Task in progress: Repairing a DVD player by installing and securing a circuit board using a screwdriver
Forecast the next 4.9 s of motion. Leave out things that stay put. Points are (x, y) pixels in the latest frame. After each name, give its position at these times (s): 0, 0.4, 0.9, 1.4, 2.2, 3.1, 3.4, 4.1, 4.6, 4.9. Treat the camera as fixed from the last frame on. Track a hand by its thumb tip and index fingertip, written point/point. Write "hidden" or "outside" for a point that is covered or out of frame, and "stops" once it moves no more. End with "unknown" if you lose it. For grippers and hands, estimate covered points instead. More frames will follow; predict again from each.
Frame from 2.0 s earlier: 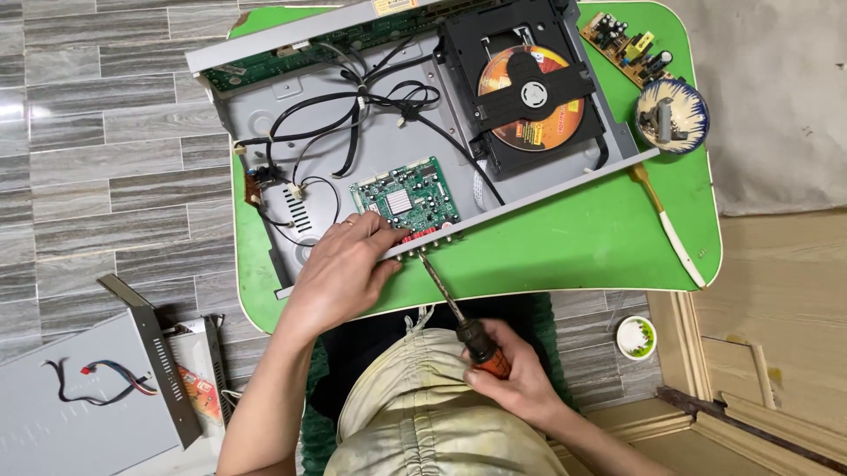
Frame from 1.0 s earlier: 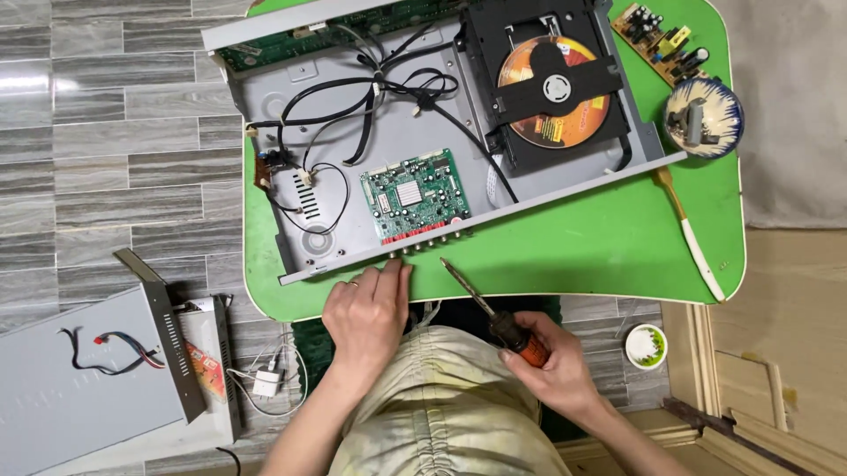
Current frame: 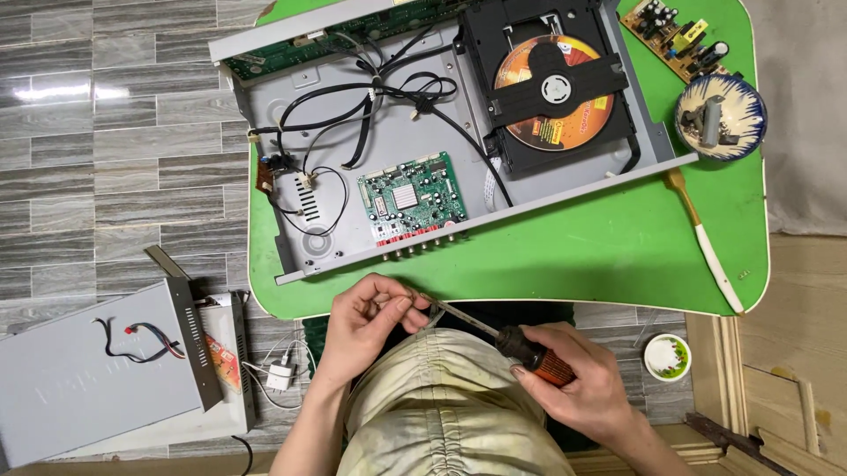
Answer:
screwdriver with orange and black handle: (506, 340) (506, 342) (509, 345) (505, 349) (495, 347) (474, 337) (476, 339) (472, 346) stops
small metal screw: (418, 294) (417, 298) (420, 304) (425, 304) (420, 290) (423, 259) (420, 266) (412, 283) (414, 282) (414, 277)
left hand: (406, 301)/(407, 295) (409, 302)/(410, 300) (411, 307)/(416, 306) (415, 303)/(421, 304) (414, 293)/(424, 277) (395, 277)/(398, 222) (390, 281)/(393, 249) (406, 285)/(425, 283) (406, 284)/(425, 278) (410, 284)/(427, 274)
right hand: (521, 373)/(527, 331) (524, 375)/(528, 334) (528, 371)/(532, 334) (523, 382)/(524, 344) (515, 384)/(506, 356) (486, 369)/(478, 354) (491, 373)/(483, 353) (490, 384)/(483, 359) stops

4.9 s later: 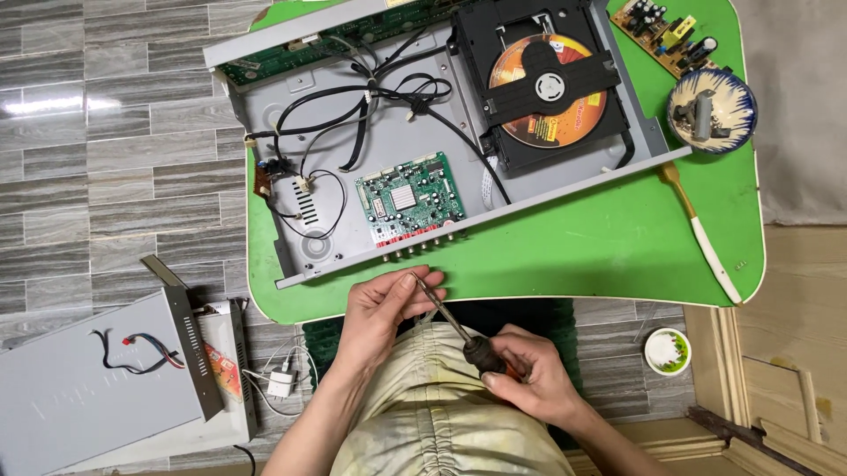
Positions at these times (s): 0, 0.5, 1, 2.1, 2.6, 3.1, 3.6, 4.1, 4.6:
screwdriver with orange and black handle: (471, 342) (470, 340) (465, 343) (477, 333) (478, 330) (473, 326) (468, 324) stops
small metal screw: (414, 275) (417, 270) (420, 275) (424, 277) (424, 265) (423, 256) stops
left hand: (411, 282)/(428, 272) (412, 280)/(429, 268) (415, 280)/(431, 274) (418, 282)/(431, 272) (407, 297)/(415, 275) (396, 271)/(391, 216) (401, 264)/(413, 225) stops
right hand: (490, 380)/(483, 362) (487, 377)/(480, 358) (480, 377)/(474, 357) (496, 357)/(479, 347) (500, 354)/(483, 348) (489, 353)/(477, 344) (483, 351)/(472, 343) stops

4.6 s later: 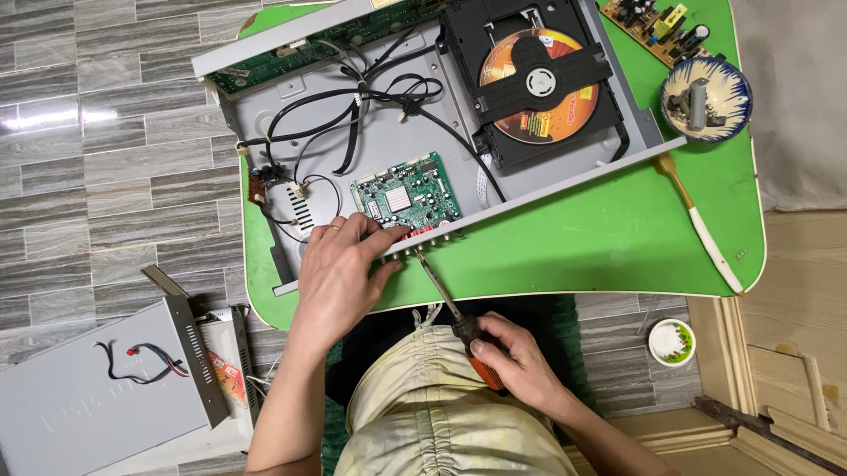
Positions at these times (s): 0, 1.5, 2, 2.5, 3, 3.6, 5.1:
screwdriver with orange and black handle: (462, 323) (509, 330) (520, 332) (519, 330) (526, 333) (541, 318) (601, 222)
small metal screw: (418, 253) hidden (433, 292) (434, 292) (438, 295) (469, 271) (602, 114)
left hand: (393, 267)/(403, 229) (411, 288)/(410, 282) (420, 293)/(427, 284) (426, 296)/(435, 284) (426, 301)/(439, 286) (436, 298)/(428, 234) (368, 257)/(337, 257)
right hand: (477, 349)/(469, 344) (530, 367)/(516, 332) (539, 370)/(534, 317) (539, 365)/(537, 314) (550, 363)/(543, 313) (549, 356)/(544, 306) (586, 266)/(592, 236)

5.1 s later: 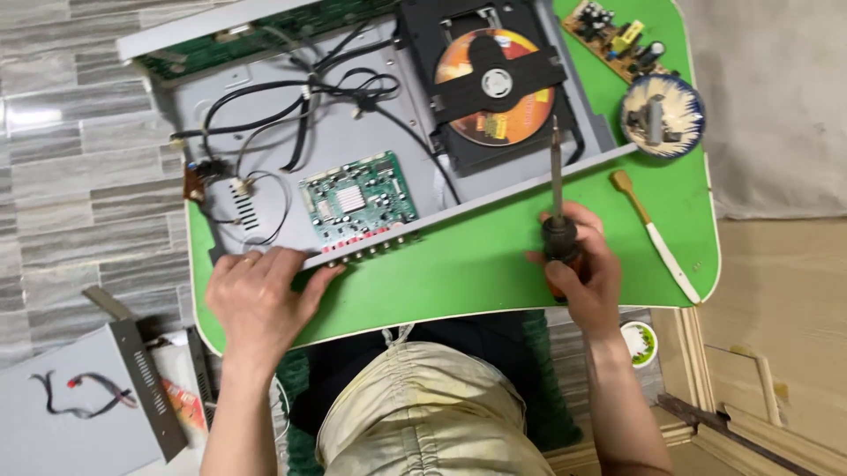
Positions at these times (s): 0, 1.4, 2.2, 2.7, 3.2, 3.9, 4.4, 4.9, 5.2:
screwdriver with orange and black handle: (559, 222) (415, 333) (412, 333) (412, 333) (416, 331) (431, 331) stops
small metal screw: (555, 119) (380, 253) (378, 251) (378, 251) (380, 250) (386, 251) (388, 248) hidden hidden
left hand: (331, 266)/(298, 267) (345, 273)/(361, 230) (345, 272)/(361, 226) (346, 273)/(362, 226) (345, 271)/(359, 227) (345, 266)/(354, 234) (357, 284)/(352, 223) (429, 351)/(442, 351) (430, 349)/(444, 340)
right hand: (547, 265)/(551, 237) (426, 372)/(415, 362) (425, 371)/(417, 365) (425, 370)/(417, 366) (430, 364)/(418, 360) (436, 373)/(431, 332) (452, 346)/(432, 335) (459, 342)/(448, 344) (444, 391)/(443, 352)

